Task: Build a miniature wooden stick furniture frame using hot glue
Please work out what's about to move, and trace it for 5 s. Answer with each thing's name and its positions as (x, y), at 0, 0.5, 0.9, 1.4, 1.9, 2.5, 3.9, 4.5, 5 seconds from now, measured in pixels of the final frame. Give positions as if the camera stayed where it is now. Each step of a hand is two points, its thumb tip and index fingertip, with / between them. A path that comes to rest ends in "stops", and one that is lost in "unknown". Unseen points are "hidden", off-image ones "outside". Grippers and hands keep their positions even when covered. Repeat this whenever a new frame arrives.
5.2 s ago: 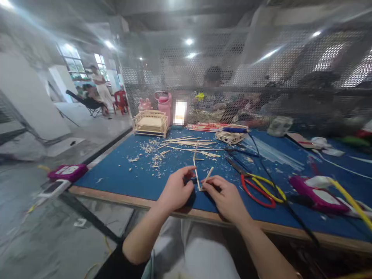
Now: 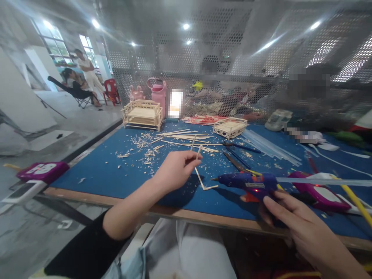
blue hot glue gun: (252, 183) (243, 106) (226, 120) (235, 122) stops
short wooden stick: (198, 155) (199, 147) (202, 153) (215, 157) (214, 177) (211, 179) (213, 180) (208, 175) (209, 175)
partly built wooden stick frame: (196, 170) (196, 170) (196, 170) (196, 170) (201, 180) (201, 180) (201, 180) (199, 174) (197, 171)
left hand: (199, 162)/(202, 164) (200, 151)/(206, 150) (200, 156)/(208, 154) (209, 165)/(212, 165) (205, 176)/(206, 178) (204, 177)/(204, 181) (204, 176)/(203, 177) (202, 171)/(203, 172) (200, 164)/(201, 165)
right hand: (260, 196)/(260, 211) (242, 110)/(241, 109) (230, 119)/(225, 119) (213, 156)/(210, 161) (209, 173)/(211, 182) (207, 175)/(209, 184) (209, 182)/(206, 181) (203, 178)/(204, 182) (202, 179)/(205, 183)

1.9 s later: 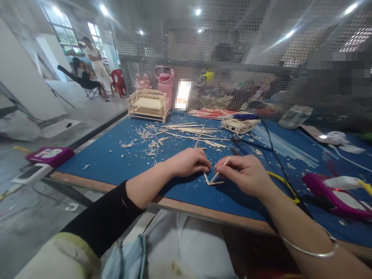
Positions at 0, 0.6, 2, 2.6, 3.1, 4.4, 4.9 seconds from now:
partly built wooden stick frame: (205, 174) (205, 173) (205, 173) (203, 168) (202, 164) (202, 166) (200, 161)
left hand: (209, 170)/(211, 172) (208, 171)/(208, 175) (208, 170)/(207, 171) (206, 164)/(207, 166) (205, 157)/(206, 159) (204, 161)/(205, 164) (206, 176)/(206, 175)
right hand: (215, 167)/(216, 176) (212, 169)/(213, 178) (214, 176)/(210, 175) (207, 172)/(208, 176) (207, 173)/(209, 177) (212, 173)/(211, 180) (209, 173)/(211, 181)

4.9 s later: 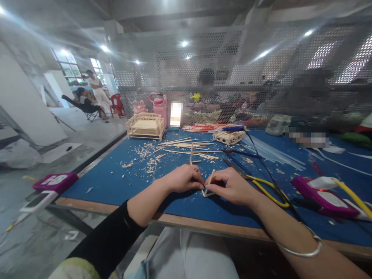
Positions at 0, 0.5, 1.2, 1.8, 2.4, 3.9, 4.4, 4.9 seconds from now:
left hand: (204, 189)/(204, 188) (201, 186)/(201, 188) (200, 185)/(201, 186) (200, 184)/(201, 185) (198, 183)/(200, 184) (200, 179)/(201, 178) (203, 183)/(206, 179) (211, 188)/(207, 188)
right hand: (205, 186)/(208, 193) (205, 186)/(205, 192) (204, 186)/(206, 193) (204, 185)/(206, 192) (204, 185)/(205, 192) (207, 182)/(203, 179) (208, 177)/(204, 163) (215, 176)/(203, 164)

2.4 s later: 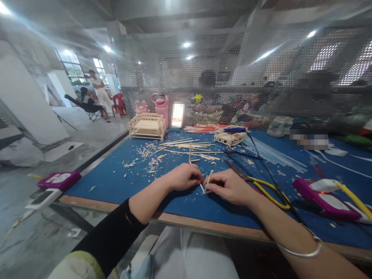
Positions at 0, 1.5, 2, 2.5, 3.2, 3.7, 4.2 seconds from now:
left hand: (199, 183)/(201, 185) (201, 179)/(203, 178) (204, 183)/(207, 180) (212, 189)/(208, 188) (188, 153)/(187, 162) (182, 152)/(178, 163) (183, 153)/(179, 164)
right hand: (205, 185)/(206, 192) (209, 183)/(204, 180) (209, 178)/(205, 164) (216, 177)/(205, 165) (220, 174)/(207, 171) stops

